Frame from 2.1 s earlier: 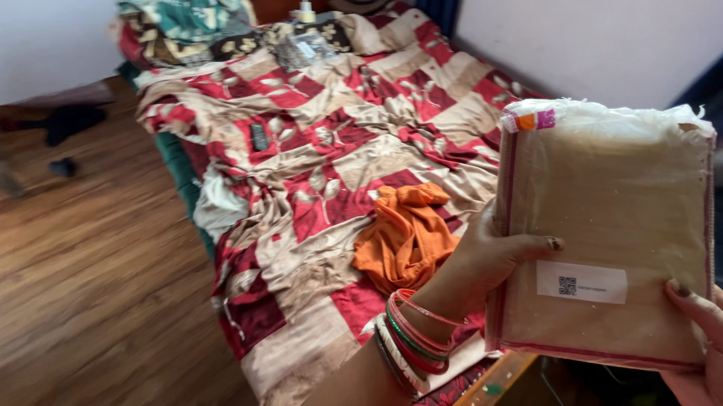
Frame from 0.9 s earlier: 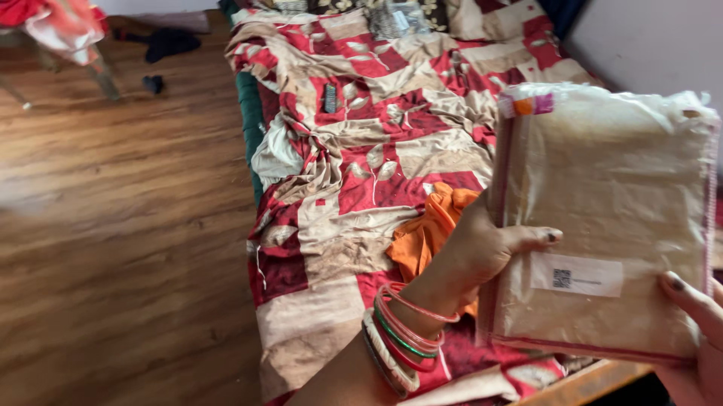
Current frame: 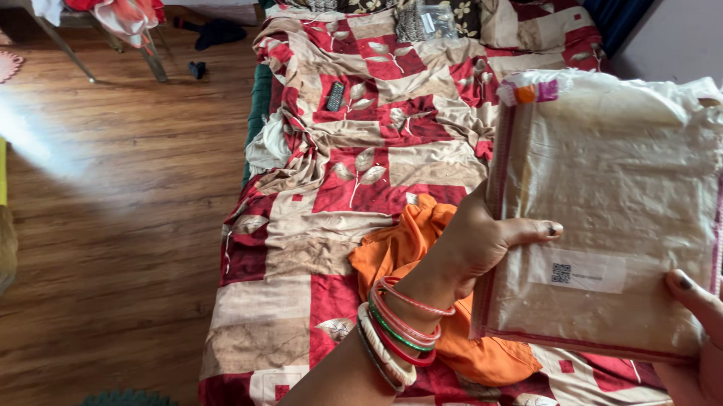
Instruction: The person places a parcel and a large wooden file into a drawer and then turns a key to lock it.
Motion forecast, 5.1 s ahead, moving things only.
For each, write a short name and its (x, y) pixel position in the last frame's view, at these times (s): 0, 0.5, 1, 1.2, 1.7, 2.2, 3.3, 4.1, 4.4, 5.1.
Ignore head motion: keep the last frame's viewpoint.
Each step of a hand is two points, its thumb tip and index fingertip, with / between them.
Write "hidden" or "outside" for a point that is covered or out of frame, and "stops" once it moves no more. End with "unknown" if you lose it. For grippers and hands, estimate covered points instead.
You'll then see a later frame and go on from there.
tan plastic-wrapped parcel with QR label: (604, 217) (561, 196) (602, 219) (655, 237) outside outside outside outside outside outside
left hand: (548, 227)/(546, 195) (502, 209)/(503, 178) (544, 220)/(547, 193) (599, 235)/(597, 203) outside outside outside outside outside outside
right hand: (677, 279)/(657, 264) (633, 270)/(624, 251) (677, 295)/(666, 279) outside/(718, 298) outside outside outside outside outside outside

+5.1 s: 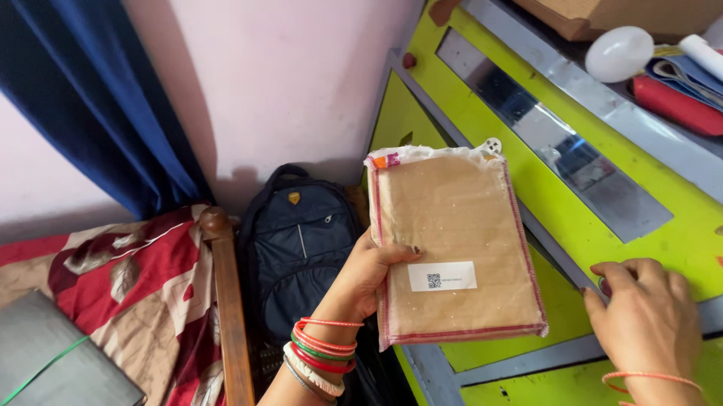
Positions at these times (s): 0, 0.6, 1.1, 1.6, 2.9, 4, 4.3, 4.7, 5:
tan plastic-wrapped parcel with QR label: (454, 245) (439, 242) (456, 213) (528, 204) (528, 182) hidden hidden hidden hidden
lime green cabinet flap door with mirror strip and knobs: (542, 141) (552, 138) (561, 128) (568, 121) (545, 120) (541, 132) (531, 131) (534, 129) (535, 123)
left hand: (414, 253)/(414, 222) (405, 247)/(408, 219) (422, 217)/(422, 190) (494, 207)/(489, 186) (526, 174)/(514, 155) (536, 154)/(552, 158) (538, 148)/(551, 151) (508, 143)/(519, 143) (487, 165)/(496, 165)
right hand: (593, 289)/(600, 268) (609, 273)/(610, 260) unknown

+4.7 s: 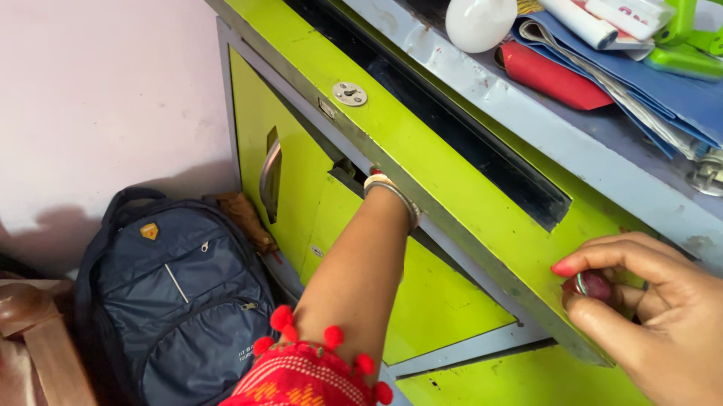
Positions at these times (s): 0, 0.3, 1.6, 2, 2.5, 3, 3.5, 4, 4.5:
lime green cabinet flap door with mirror strip and knobs: (420, 120) (415, 114) (434, 148) (442, 140) (418, 94) (418, 94) (418, 94) hidden hidden
left hand: (413, 123)/(427, 122) (393, 154)/(404, 151) (427, 183)/(393, 183) (474, 202)/(419, 190) (460, 196)/(457, 125) unknown
right hand: (571, 297)/(564, 272) (562, 300)/(556, 275) (517, 340)/(513, 317) (525, 342)/(533, 318) (594, 354)/(635, 193) unknown

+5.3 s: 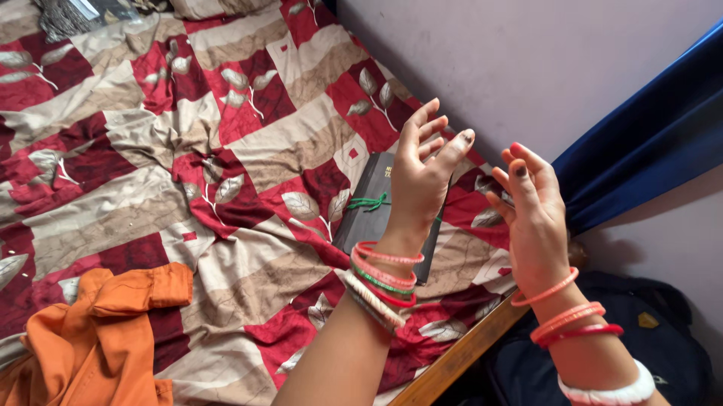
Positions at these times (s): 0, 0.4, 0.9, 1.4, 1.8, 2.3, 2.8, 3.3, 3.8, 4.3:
dark wood-pattern file tied with green string: (390, 217) (390, 217) (390, 217) (390, 217) (356, 197) (359, 192) (362, 191) (370, 211) (468, 200) (512, 203)
left hand: (466, 137)/(435, 103) (424, 125)/(408, 102) (389, 139)/(375, 124) (357, 182)/(351, 154) (324, 197)/(325, 176) (323, 204)/(302, 175) (321, 191)/(305, 177) (363, 178)/(356, 156) (395, 189)/(400, 180) (473, 227)/(468, 199)
right hand: (522, 165)/(515, 149) (453, 137)/(453, 130) (400, 148)/(405, 144) (365, 193)/(375, 182) (347, 223)/(357, 206) (353, 210)/(382, 197) (353, 205)/(365, 205) (396, 230)/(397, 229) (523, 256)/(526, 249) (589, 228)/(620, 208)

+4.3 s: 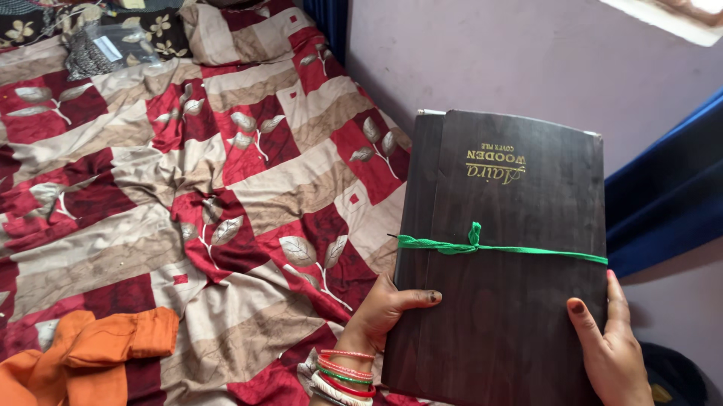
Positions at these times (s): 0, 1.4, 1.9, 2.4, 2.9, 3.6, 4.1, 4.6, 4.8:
dark wood-pattern file tied with green string: (503, 257) (711, 351) outside outside outside outside outside outside outside
left hand: (435, 297)/(435, 263) (699, 364)/(668, 305) outside outside outside outside outside outside outside
right hand: (573, 299)/(614, 274) outside outside outside outside outside outside outside outside

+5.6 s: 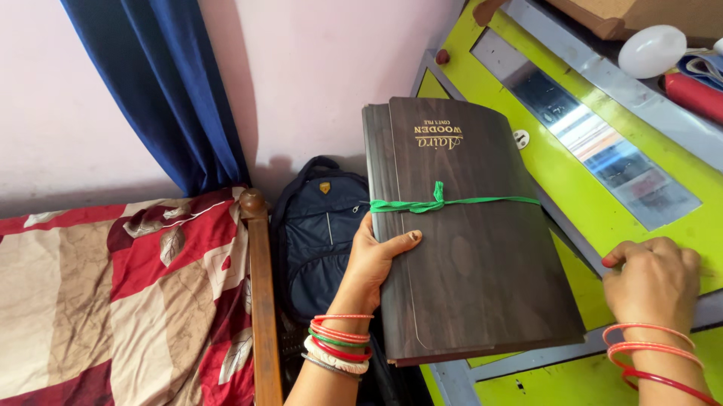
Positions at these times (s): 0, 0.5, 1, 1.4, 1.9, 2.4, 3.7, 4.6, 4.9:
dark wood-pattern file tied with green string: (465, 230) (453, 212) (438, 214) (480, 211) (526, 204) (539, 209) hidden hidden hidden
lime green cabinet flap door with mirror strip and knobs: (574, 138) (582, 133) (601, 132) (628, 132) outside outside outside outside outside
left hand: (419, 236)/(399, 209) (397, 219)/(379, 193) (388, 216)/(371, 193) (431, 208)/(411, 189) (499, 200)/(476, 177) (535, 185)/(508, 165) (585, 194)/(607, 193) (596, 220)/(609, 219) (560, 199)/(573, 201)
right hand: (617, 269)/(611, 266) (639, 259)/(645, 255) (676, 250)/(678, 252) (661, 253)/(664, 252) (685, 274)/(691, 262) (687, 281)/(692, 272) (679, 309)/(682, 297) (685, 317)/(690, 306) (683, 317)/(688, 304)

